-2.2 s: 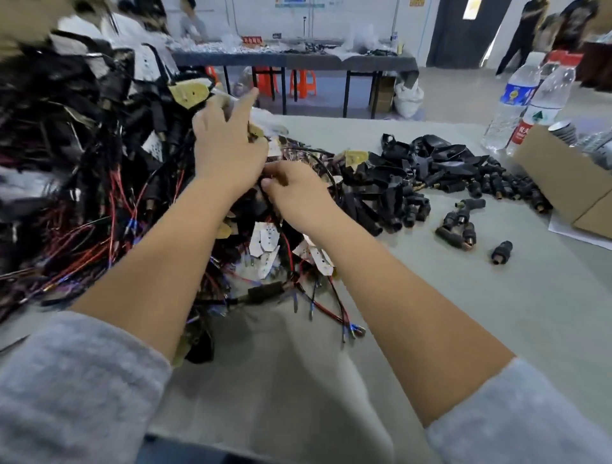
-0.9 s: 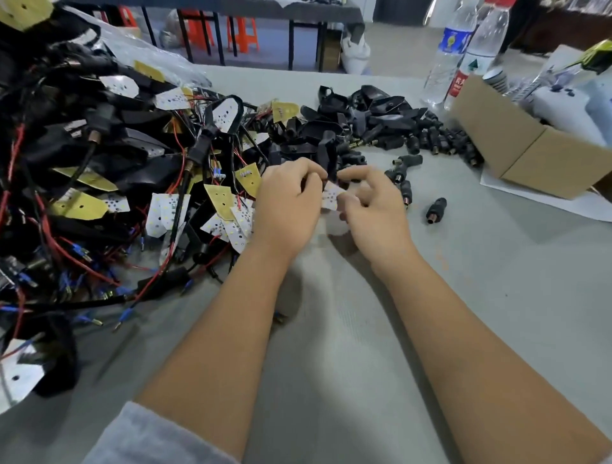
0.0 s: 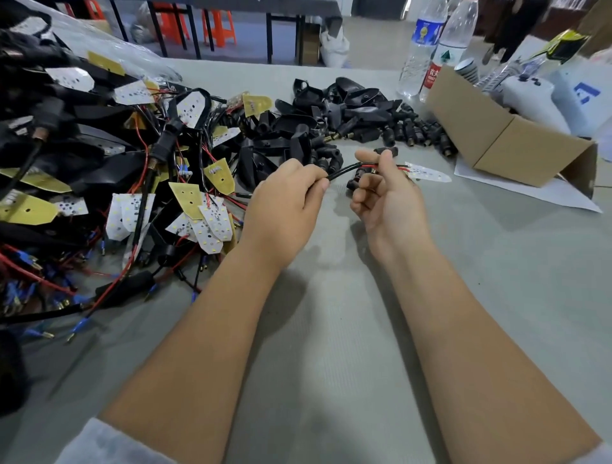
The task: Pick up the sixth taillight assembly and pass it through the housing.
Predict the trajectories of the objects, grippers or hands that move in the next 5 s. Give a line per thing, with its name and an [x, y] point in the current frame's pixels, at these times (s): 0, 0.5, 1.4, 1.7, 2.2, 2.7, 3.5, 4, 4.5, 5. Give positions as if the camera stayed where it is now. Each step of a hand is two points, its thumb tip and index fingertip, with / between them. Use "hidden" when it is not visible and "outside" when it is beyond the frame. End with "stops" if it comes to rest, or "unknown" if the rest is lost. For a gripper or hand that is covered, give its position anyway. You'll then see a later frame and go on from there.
LED circuit board with cable: [426, 173] [439, 180] [475, 170] [446, 147] [466, 197] [456, 196] [502, 208] [495, 210] [493, 209] [485, 209]
black taillight housing: hidden hidden hidden hidden [277, 172] [312, 200] [302, 182] [298, 182] [309, 174] [314, 151]
left hand: [319, 177]/[322, 180] [333, 187]/[343, 180] [323, 181]/[319, 194] [343, 195]/[339, 195] [313, 192]/[300, 175] [315, 215]/[328, 194] [313, 199]/[304, 162] [304, 202]/[297, 164] [307, 197]/[308, 155] [288, 164]/[275, 141]
right hand: [383, 154]/[356, 155] [343, 161]/[334, 183] [423, 152]/[415, 155] [361, 161]/[351, 169] [359, 163]/[368, 170] [350, 165]/[338, 174] [379, 158]/[382, 160] [376, 154]/[378, 155] [372, 156]/[373, 158] [356, 167]/[358, 168]

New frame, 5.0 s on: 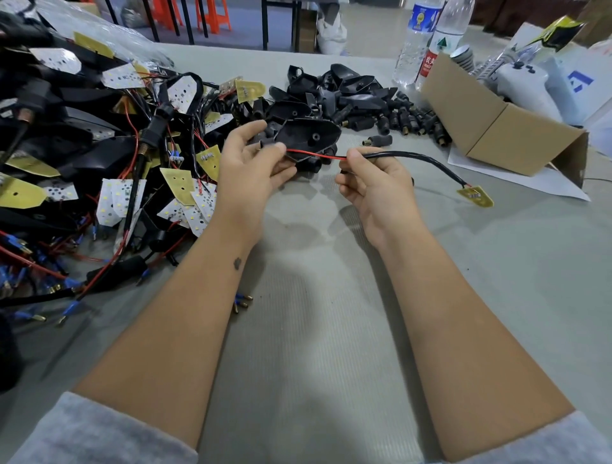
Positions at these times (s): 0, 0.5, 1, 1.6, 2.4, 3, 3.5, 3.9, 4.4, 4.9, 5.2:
LED circuit board with cable: [475, 195] [456, 203] [432, 193] [399, 150] [370, 149] [397, 167] [387, 168] [366, 161] [360, 162] [323, 171] [321, 173]
black taillight housing: [306, 137] [311, 146] [326, 153] [341, 153] [332, 148] [321, 155] [313, 157] [302, 150] [305, 154] [322, 179] [322, 183]
left hand: [280, 150]/[267, 126] [289, 147]/[266, 129] [255, 133]/[279, 133] [276, 132]/[283, 128] [252, 121]/[266, 119] [288, 134]/[303, 138] [272, 139]/[290, 145] [254, 134]/[274, 138] [257, 138]/[280, 148] [281, 146]/[299, 151] [305, 158]/[304, 154]
right hand: [348, 154]/[350, 154] [325, 155]/[323, 151] [323, 158]/[324, 153] [358, 146]/[343, 152] [349, 149]/[333, 158] [341, 152]/[326, 164] [328, 161]/[314, 165] [365, 155]/[376, 138] [362, 170]/[383, 150] [329, 167]/[335, 168] [330, 169]/[336, 173]

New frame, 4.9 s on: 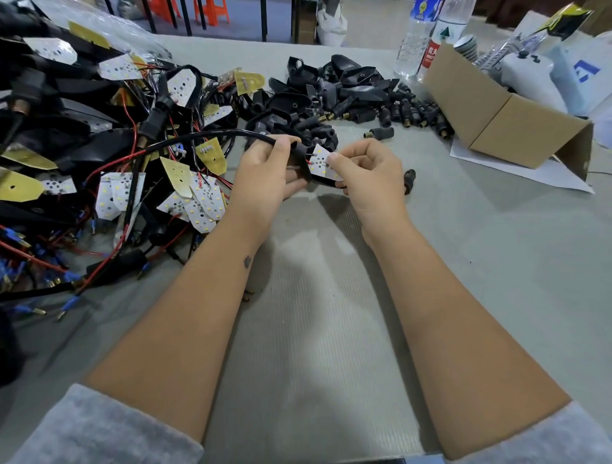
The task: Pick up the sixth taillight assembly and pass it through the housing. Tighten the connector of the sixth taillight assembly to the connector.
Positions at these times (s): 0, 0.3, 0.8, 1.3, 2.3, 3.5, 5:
LED circuit board with cable: [324, 164] [323, 165] [324, 164] [316, 180] [339, 245] [357, 267] [257, 356]
black taillight housing: [323, 172] [324, 176] [324, 174] [320, 188] [338, 250] [361, 269] [260, 352]
left hand: [282, 138]/[301, 143] [306, 151]/[305, 146] [308, 155]/[308, 146] [296, 139]/[309, 140] [341, 234]/[357, 227] [263, 133]/[300, 150] [315, 156]/[332, 169]
right hand: [330, 160]/[337, 160] [332, 161]/[337, 166] [330, 158]/[341, 161] [315, 171]/[326, 169] [322, 153]/[299, 155] [323, 156]/[309, 173] [329, 145]/[329, 156]

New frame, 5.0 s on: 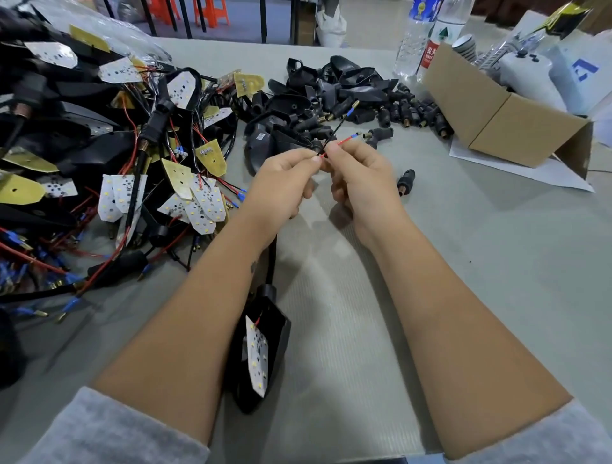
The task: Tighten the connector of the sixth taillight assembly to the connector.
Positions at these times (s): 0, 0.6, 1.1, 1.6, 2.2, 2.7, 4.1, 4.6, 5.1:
black rubber connector stem: hidden hidden [350, 172] [344, 177] [344, 163] [348, 161] [315, 149] [318, 155] [325, 157]
left hand: [314, 156]/[330, 169] [288, 158]/[304, 161] [295, 159]/[303, 165] [303, 157]/[309, 165] [301, 150]/[308, 150] [294, 149]/[300, 154] [283, 164]/[300, 157] [292, 159]/[305, 157] [304, 165]/[315, 161]
right hand: [327, 145]/[328, 156] [329, 159]/[323, 162] [350, 182]/[342, 157] [348, 186]/[345, 153] [351, 180]/[334, 149] [356, 185]/[338, 153] [345, 138]/[334, 135] [357, 132]/[340, 134] [350, 142]/[340, 139]

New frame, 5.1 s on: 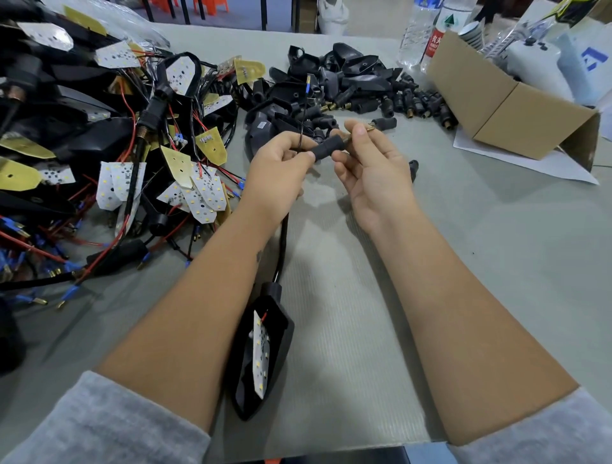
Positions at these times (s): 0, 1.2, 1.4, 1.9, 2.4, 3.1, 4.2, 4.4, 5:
LED circuit board with cable: [260, 353] [276, 337] [278, 345] [281, 348] [279, 352] [282, 356] [311, 358] stops
black taillight housing: [261, 353] [275, 342] [276, 351] [280, 354] [277, 357] [281, 361] [312, 361] stops
black rubber connector stem: [328, 146] [353, 147] [348, 148] [345, 148] [342, 145] [336, 144] [346, 137] [345, 138] [352, 137]
left hand: [307, 154]/[318, 150] [312, 155]/[324, 157] [310, 156]/[322, 158] [314, 157]/[318, 158] [315, 154]/[319, 158] [311, 154]/[318, 157] [305, 144]/[307, 145] [308, 145]/[312, 146] [328, 159]/[319, 156]
right hand: [354, 131]/[343, 128] [383, 143]/[371, 140] [378, 141]/[367, 138] [368, 137]/[361, 136] [332, 145]/[338, 136] [326, 148]/[328, 137] [334, 138]/[338, 128] [333, 138]/[337, 129] [343, 133]/[349, 134]

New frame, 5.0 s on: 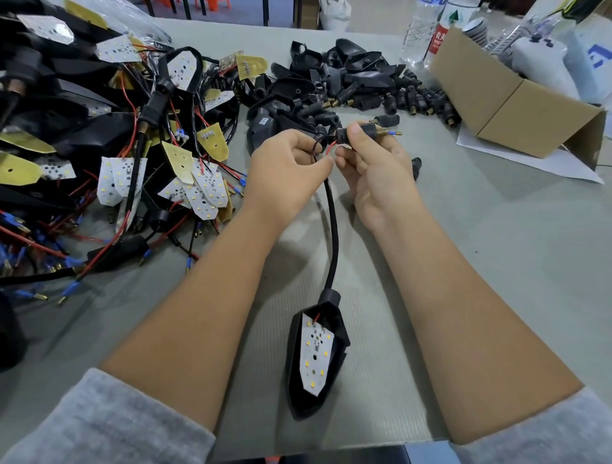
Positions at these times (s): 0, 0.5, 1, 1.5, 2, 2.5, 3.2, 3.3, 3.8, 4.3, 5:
LED circuit board with cable: [316, 354] [317, 360] [325, 348] [311, 329] [306, 299] [280, 288] [280, 287] [280, 287] [290, 292] [293, 290] [281, 299]
black taillight housing: [317, 357] [316, 362] [319, 359] [316, 348] [312, 314] [287, 301] [285, 301] [285, 301] [284, 302] [284, 300] [279, 299]
black rubber connector stem: [356, 134] [349, 134] [361, 141] [361, 137] [377, 129] [354, 138] [351, 142] [345, 146] [338, 145] [336, 149] [335, 169]
left hand: [331, 156]/[322, 153] [324, 158]/[331, 168] [333, 161]/[339, 172] [342, 170]/[343, 172] [329, 171]/[327, 156] [320, 161]/[327, 158] [324, 158]/[316, 149] [325, 161]/[312, 144] [328, 140]/[332, 141] [335, 146]/[319, 157] [342, 162]/[342, 164]
right hand: [346, 130]/[352, 131] [340, 129]/[342, 131] [349, 132]/[355, 140] [349, 130]/[351, 124] [371, 123]/[374, 115] [344, 130]/[343, 139] [341, 139]/[346, 148] [335, 145]/[339, 152] [350, 122]/[329, 156] [366, 124]/[350, 133] [390, 121]/[373, 132]

